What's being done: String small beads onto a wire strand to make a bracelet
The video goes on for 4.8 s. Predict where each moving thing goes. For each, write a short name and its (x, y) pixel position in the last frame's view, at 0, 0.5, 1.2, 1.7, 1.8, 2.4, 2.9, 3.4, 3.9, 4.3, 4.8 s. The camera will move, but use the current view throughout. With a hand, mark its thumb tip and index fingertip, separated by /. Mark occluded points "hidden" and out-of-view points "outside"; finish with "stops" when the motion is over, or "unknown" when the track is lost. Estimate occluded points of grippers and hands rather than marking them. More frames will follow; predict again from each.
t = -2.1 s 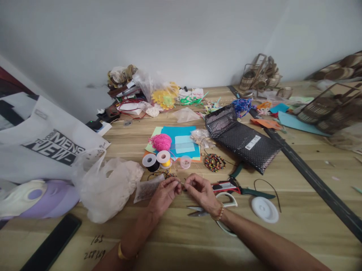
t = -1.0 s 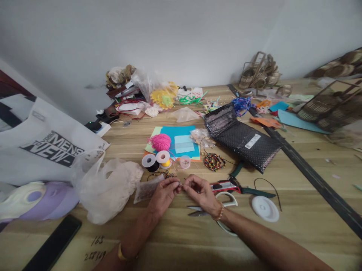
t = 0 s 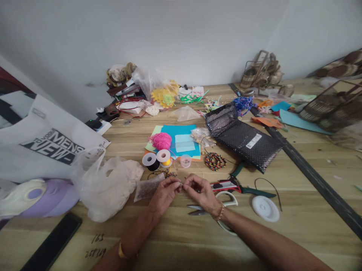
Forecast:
left hand: (180, 185)/(180, 182) (181, 185)/(180, 183) (182, 187)/(181, 185) (182, 186)/(180, 184) (182, 186)/(180, 184) (182, 184)/(180, 187) (180, 184)/(178, 189) (182, 188)/(181, 190) (180, 184)/(181, 184) (174, 192)/(177, 196) (175, 193)/(178, 197)
right hand: (183, 185)/(186, 190) (183, 185)/(185, 190) (182, 187)/(184, 190) (181, 187)/(184, 189) (182, 186)/(184, 188) (181, 187)/(182, 187) (188, 184)/(188, 179) (183, 188)/(182, 188) (184, 185)/(186, 187) (189, 175)/(191, 179) (190, 175)/(192, 178)

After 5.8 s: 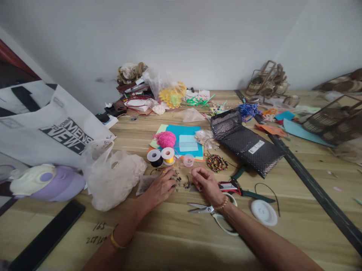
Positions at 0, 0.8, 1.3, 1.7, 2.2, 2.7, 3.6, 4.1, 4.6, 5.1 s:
left hand: (174, 186)/(177, 189) (183, 181)/(182, 182) (183, 182)/(183, 182) stops
right hand: (193, 173)/(194, 177) (188, 182)/(189, 186) (187, 183)/(187, 187) (187, 182)/(187, 187) (185, 184)/(186, 187) stops

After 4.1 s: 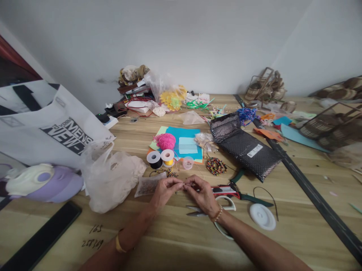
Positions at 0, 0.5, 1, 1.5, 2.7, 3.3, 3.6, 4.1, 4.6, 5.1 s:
left hand: (184, 185)/(183, 185) (182, 184)/(183, 186) (182, 185)/(184, 187) (181, 184)/(183, 187) (181, 184)/(183, 188) (182, 184)/(183, 188) (182, 184)/(183, 188) (181, 183)/(182, 187) (181, 184)/(182, 188) (177, 179)/(178, 182)

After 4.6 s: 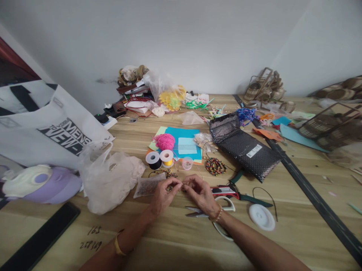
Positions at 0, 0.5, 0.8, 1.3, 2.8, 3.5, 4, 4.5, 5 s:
left hand: (181, 185)/(181, 188) (176, 180)/(177, 183) (176, 183)/(178, 185) (178, 187)/(180, 189) (178, 183)/(180, 186) (178, 183)/(179, 186) (178, 179)/(177, 180) (182, 183)/(181, 183) (182, 183)/(181, 183)
right hand: (184, 186)/(183, 185) (188, 182)/(188, 186) (191, 181)/(190, 185) (187, 181)/(187, 184) (187, 180)/(187, 180) (186, 181)/(186, 182) (186, 181)/(187, 184) (185, 185)/(185, 189) (184, 185)/(185, 188)

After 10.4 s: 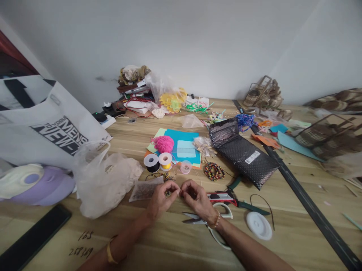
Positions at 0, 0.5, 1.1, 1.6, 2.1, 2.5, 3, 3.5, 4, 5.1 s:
left hand: (179, 191)/(179, 194) (178, 190)/(179, 192) (179, 191)/(179, 193) (172, 181)/(173, 184) (176, 188)/(180, 188) (177, 188)/(178, 190) (177, 188)/(179, 191) (174, 183)/(177, 185) (181, 192)/(180, 195) (173, 177)/(176, 176)
right hand: (181, 193)/(183, 194) (185, 188)/(183, 188) (181, 192)/(182, 194) (188, 185)/(187, 188) (187, 184)/(188, 185) (188, 183)/(188, 185) (191, 180)/(191, 184) (190, 180)/(191, 184) (182, 190)/(182, 195) (192, 178)/(192, 182)

